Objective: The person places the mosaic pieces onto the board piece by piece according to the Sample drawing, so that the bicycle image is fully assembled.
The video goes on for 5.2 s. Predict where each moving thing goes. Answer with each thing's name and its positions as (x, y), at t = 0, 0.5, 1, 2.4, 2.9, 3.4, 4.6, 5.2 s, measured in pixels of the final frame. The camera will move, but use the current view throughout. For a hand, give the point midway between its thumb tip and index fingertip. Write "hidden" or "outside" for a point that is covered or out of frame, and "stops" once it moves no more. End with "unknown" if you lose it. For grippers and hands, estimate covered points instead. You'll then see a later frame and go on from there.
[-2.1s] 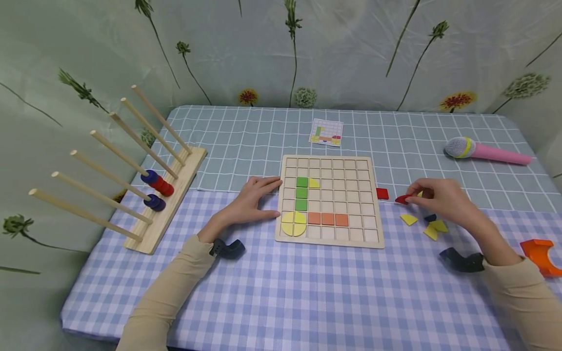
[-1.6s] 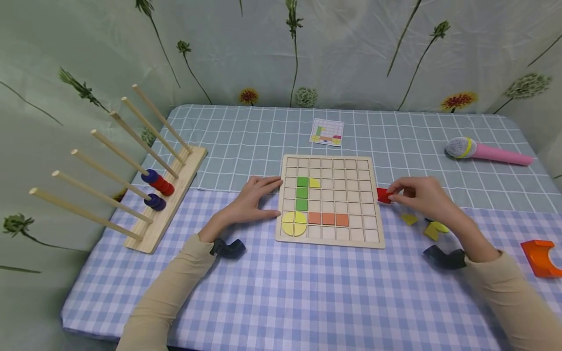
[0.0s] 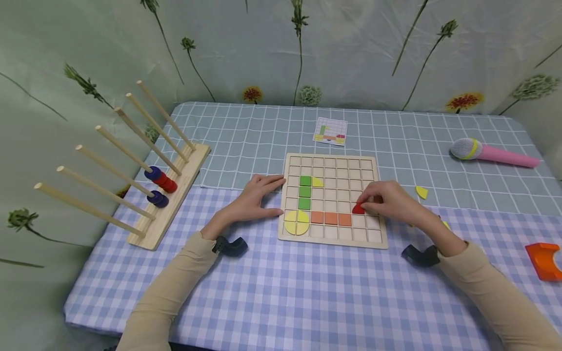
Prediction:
red square mosaic piece: hidden hidden (386, 194) (387, 195) (389, 197) (380, 202) (371, 208) (370, 208)
right hand: (360, 206) (360, 206) (379, 198) (388, 197) (389, 199) (380, 204) (371, 209) (408, 199)

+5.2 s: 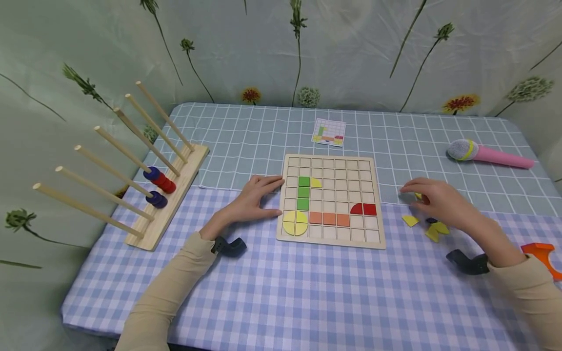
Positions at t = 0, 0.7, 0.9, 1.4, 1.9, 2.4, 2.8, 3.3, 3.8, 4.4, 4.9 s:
yellow quarter-circle mosaic piece: (419, 196) (424, 197) (426, 195) (418, 196) (395, 205) (372, 215) (361, 221) stops
right hand: (406, 199) (421, 197) (423, 197) (415, 199) (392, 208) (369, 218) (358, 225) (354, 227) (361, 225) (359, 225) (370, 220)

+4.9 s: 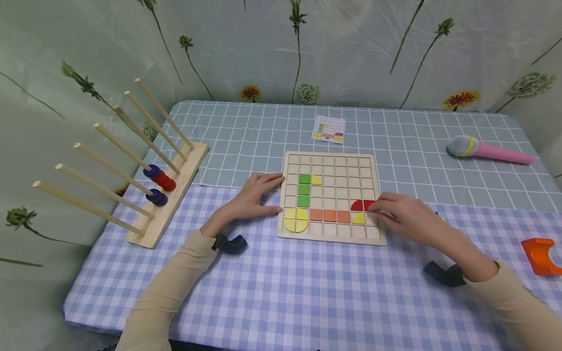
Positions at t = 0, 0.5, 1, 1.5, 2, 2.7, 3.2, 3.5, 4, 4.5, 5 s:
yellow quarter-circle mosaic piece: (411, 218) (411, 218) (410, 216) (411, 216) (412, 217) (402, 220) (385, 218) (379, 217) (373, 217) stops
right hand: (371, 217) (400, 213) (410, 218) (408, 220) (410, 221) (406, 219) (388, 218) (381, 217) (375, 216) (373, 219) (371, 220)

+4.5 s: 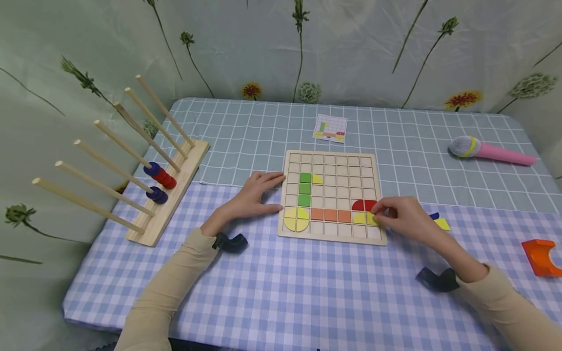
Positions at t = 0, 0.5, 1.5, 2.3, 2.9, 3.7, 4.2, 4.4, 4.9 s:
yellow quarter-circle mosaic piece: hidden hidden hidden (433, 231) (431, 230) (430, 229) (422, 227) (410, 227) (386, 231)
right hand: (374, 219) (372, 220) (416, 221) (438, 231) (432, 234) (427, 234) (417, 233) (406, 234) (380, 237)

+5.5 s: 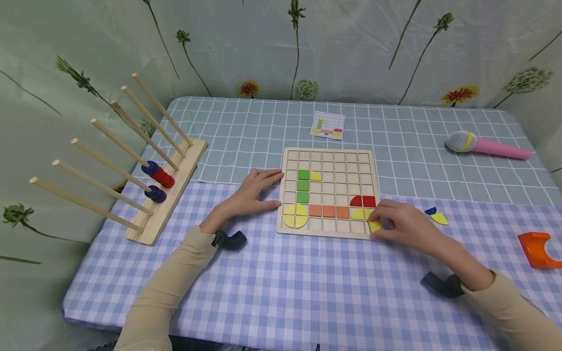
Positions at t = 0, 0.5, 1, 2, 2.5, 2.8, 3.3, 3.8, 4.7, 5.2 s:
yellow quarter-circle mosaic piece: (440, 218) (440, 218) (440, 218) (440, 218) (439, 219) (436, 224) (431, 230) (419, 227) (367, 227) (358, 231)
right hand: (369, 232) (366, 232) (366, 230) (430, 222) (437, 222) (430, 227) (430, 234) (420, 230) (366, 229) (357, 234)

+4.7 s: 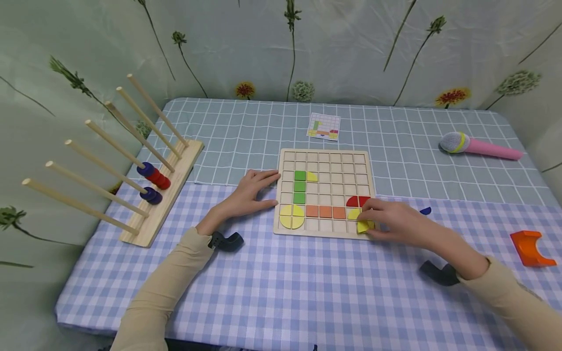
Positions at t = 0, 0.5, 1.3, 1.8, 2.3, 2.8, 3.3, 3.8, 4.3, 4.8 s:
dark blue semicircle mosaic piece: (426, 211) (426, 211) (426, 211) (426, 211) (426, 211) (426, 211) (426, 211) (424, 211) (408, 211) (383, 215)
right hand: (362, 229) (353, 234) (351, 235) (352, 232) (374, 218) (413, 213) (425, 214) (424, 215) (408, 215) (381, 218)

